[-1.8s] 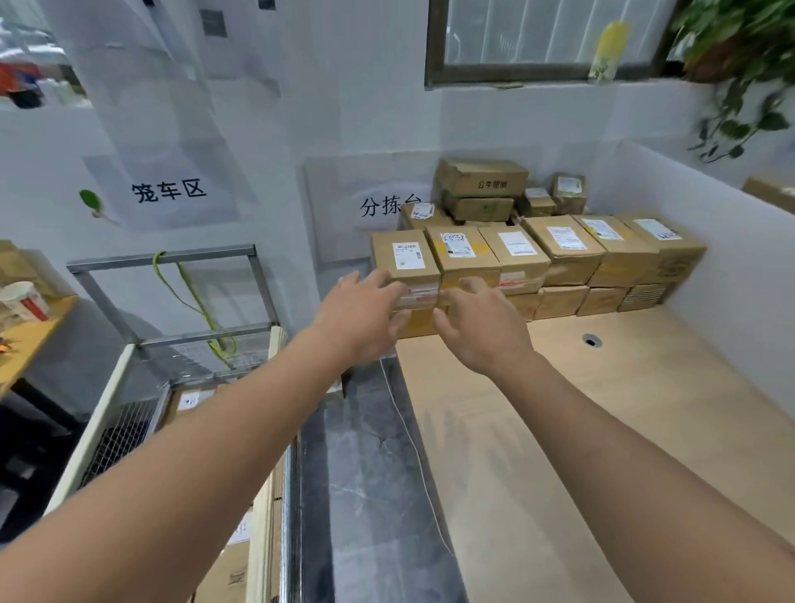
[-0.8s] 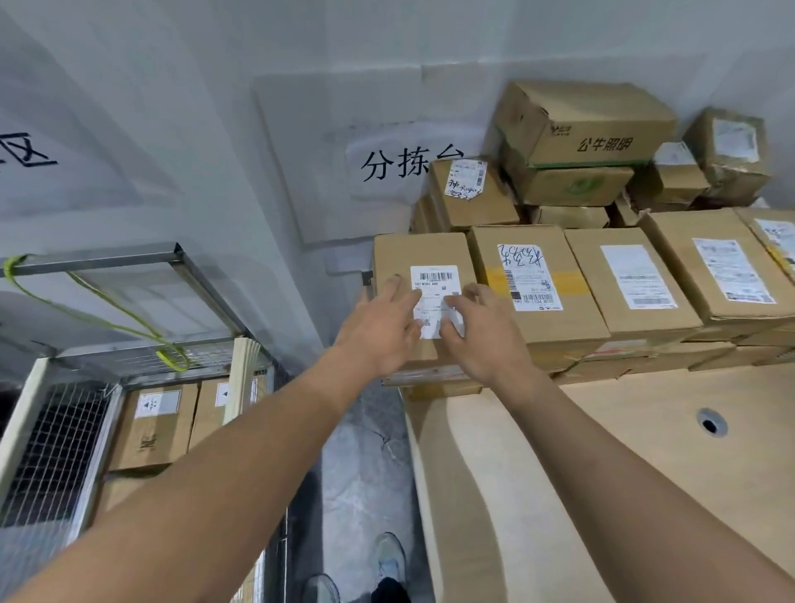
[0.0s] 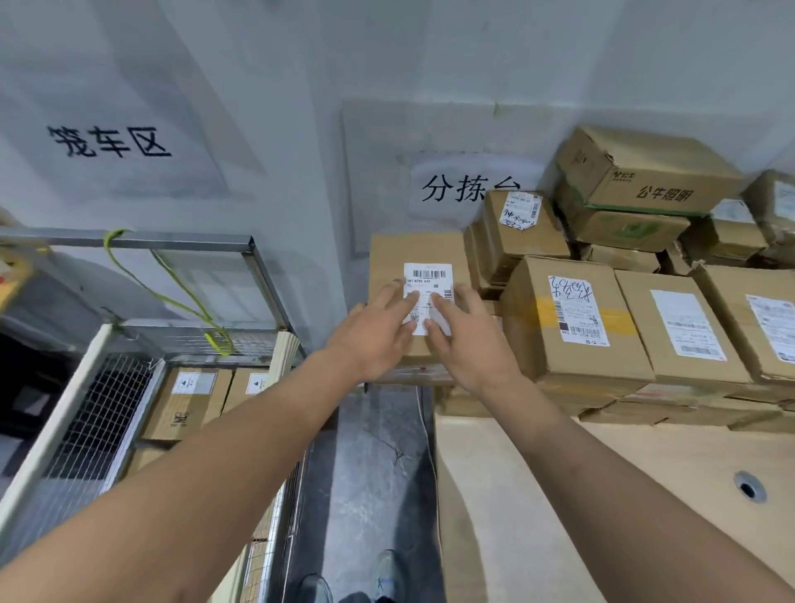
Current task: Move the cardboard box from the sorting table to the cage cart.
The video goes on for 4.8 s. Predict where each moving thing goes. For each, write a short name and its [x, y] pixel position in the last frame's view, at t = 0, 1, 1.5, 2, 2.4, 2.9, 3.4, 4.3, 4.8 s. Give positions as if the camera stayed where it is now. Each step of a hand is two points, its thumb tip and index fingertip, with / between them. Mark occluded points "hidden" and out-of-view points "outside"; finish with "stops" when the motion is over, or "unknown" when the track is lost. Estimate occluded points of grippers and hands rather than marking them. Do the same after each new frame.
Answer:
cardboard box with white barcode label: [420, 302] [107, 325] [83, 343] [125, 390] [161, 393] [173, 382] [172, 381] [184, 375] [184, 375]
left hand: [413, 319]/[416, 288] [103, 343]/[101, 318] [86, 346]/[77, 340] [148, 396]/[133, 389] [186, 402]/[174, 392] [204, 394]/[189, 382] [202, 392]/[187, 380] [114, 393]/[109, 384] [54, 347]/[57, 316]
right hand: [429, 320]/[436, 295] [116, 334]/[118, 311] [102, 342]/[98, 333] [155, 388]/[132, 378] [181, 394]/[169, 384] [196, 380]/[182, 371] [194, 377]/[179, 371] [129, 384]/[139, 364] [85, 333]/[110, 293]

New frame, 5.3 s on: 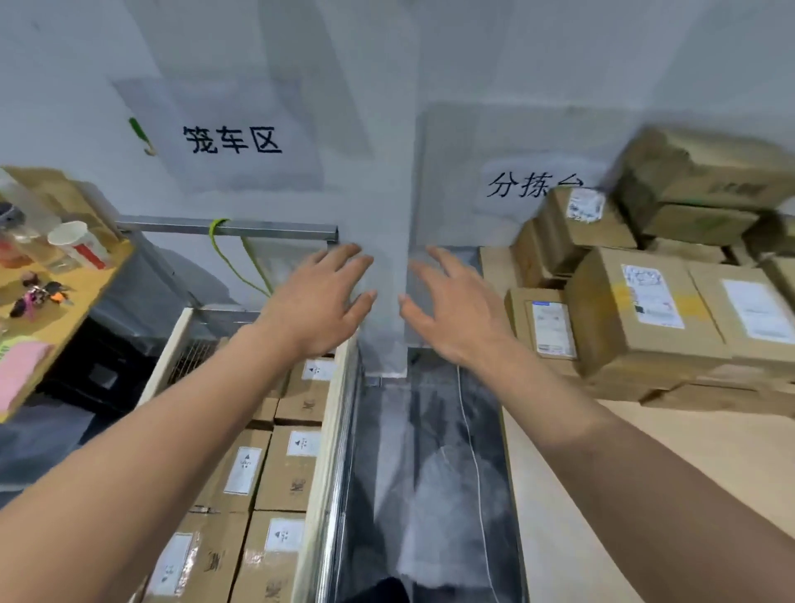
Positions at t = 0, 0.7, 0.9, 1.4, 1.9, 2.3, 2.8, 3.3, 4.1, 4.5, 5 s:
cardboard box with yellow tape and handwritten label: [643, 317] [643, 317] [643, 317] [627, 305] [603, 310] [582, 287] [448, 281] [275, 310] [207, 364] [219, 408] [228, 418]
left hand: [373, 292]/[366, 256] [638, 309]/[639, 280] [657, 305]/[658, 282] [636, 320]/[633, 293] [605, 322]/[608, 294] [589, 305]/[584, 270] [460, 301]/[445, 263] [277, 328]/[261, 293] [221, 369]/[195, 361] [235, 408]/[214, 406] [247, 424]/[226, 418]
right hand: [402, 296]/[414, 262] [684, 315]/[693, 297] [689, 322]/[699, 313] [670, 333]/[673, 327] [625, 323]/[631, 309] [604, 301]/[608, 282] [471, 289]/[469, 263] [287, 315]/[287, 291] [224, 357]/[211, 350] [233, 397]/[216, 397] [243, 415]/[227, 414]

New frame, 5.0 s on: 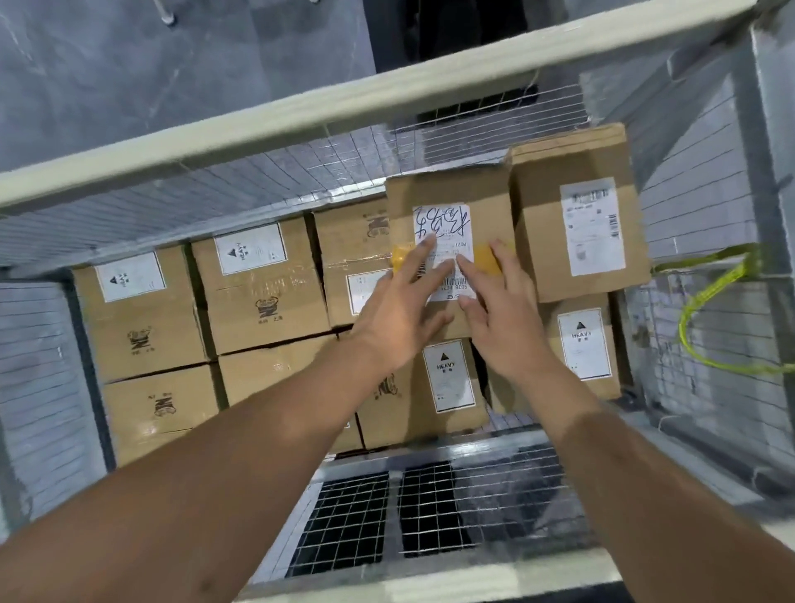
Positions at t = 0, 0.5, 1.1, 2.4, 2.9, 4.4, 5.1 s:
cardboard box with yellow tape and handwritten label: [452, 252] [459, 235] [462, 232] [461, 265] stops
left hand: [449, 313]/[450, 259] [460, 303]/[458, 242] [463, 297]/[455, 238] unknown
right hand: [466, 296]/[460, 257] [472, 280]/[466, 240] [475, 275]/[478, 230] unknown

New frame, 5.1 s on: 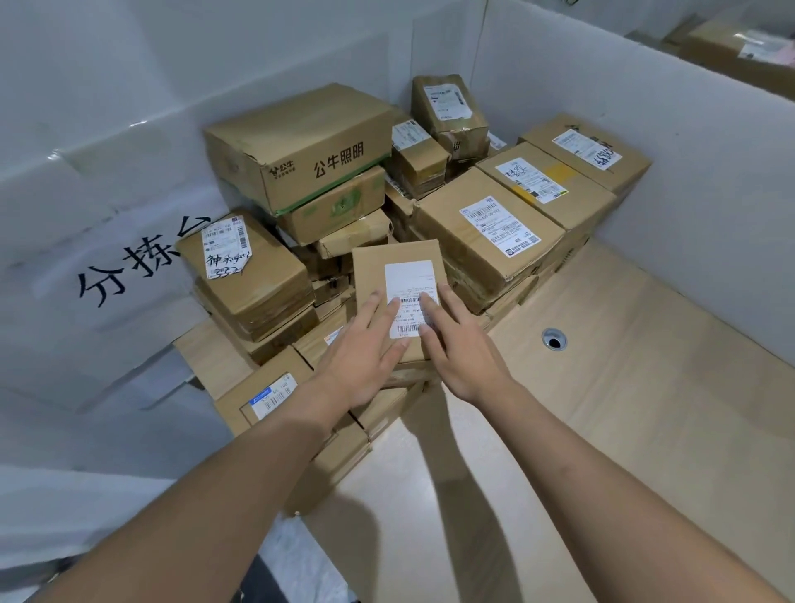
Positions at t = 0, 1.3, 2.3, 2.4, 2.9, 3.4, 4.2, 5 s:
cardboard box with half-blank white label: [402, 305] outside outside outside outside outside outside outside
left hand: [404, 335]/[392, 297] outside outside outside outside outside outside outside
right hand: [426, 324]/[426, 293] outside/[116, 560] outside outside outside outside outside outside

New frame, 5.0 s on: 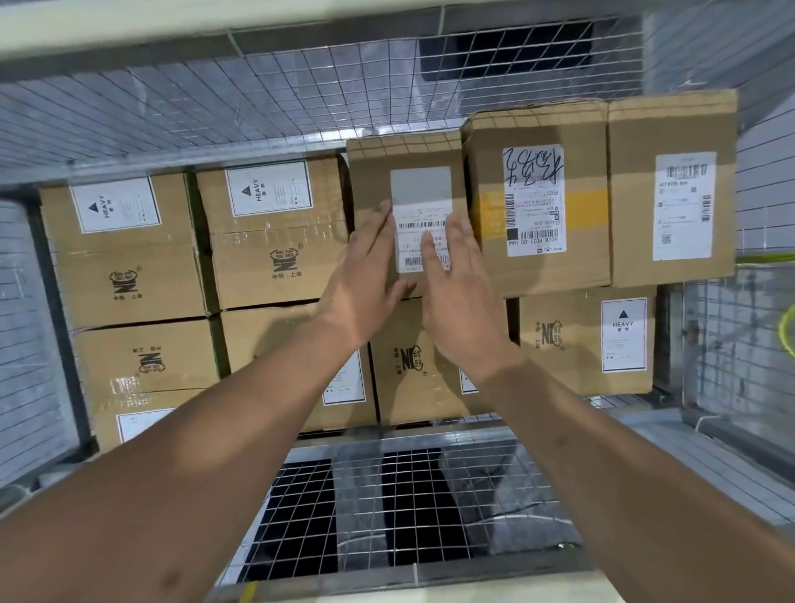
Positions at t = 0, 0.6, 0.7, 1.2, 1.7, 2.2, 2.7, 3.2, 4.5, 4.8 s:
cardboard box with half-blank white label: [410, 214] [410, 208] [409, 209] [414, 288] stops
left hand: [409, 281]/[392, 208] [405, 270]/[396, 202] [402, 268]/[394, 203] [402, 248]/[407, 184] unknown
right hand: [432, 288]/[432, 232] [434, 275]/[432, 217] [434, 274]/[430, 215] [440, 269]/[459, 208] unknown

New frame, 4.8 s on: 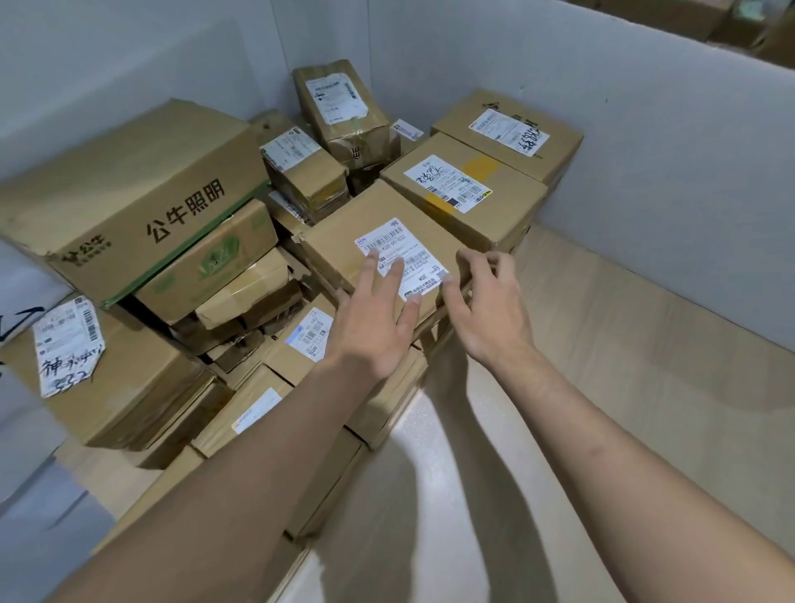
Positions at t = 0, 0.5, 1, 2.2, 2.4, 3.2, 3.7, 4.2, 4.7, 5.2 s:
wide cardboard box with printed shipping label: [385, 259] [377, 307] [354, 334] outside hidden hidden hidden outside outside outside
left hand: [416, 293]/[397, 258] [378, 332]/[373, 295] [351, 361]/[359, 318] unknown
right hand: [449, 276]/[460, 258] [410, 326]/[418, 289] [375, 361]/[382, 321] outside unknown

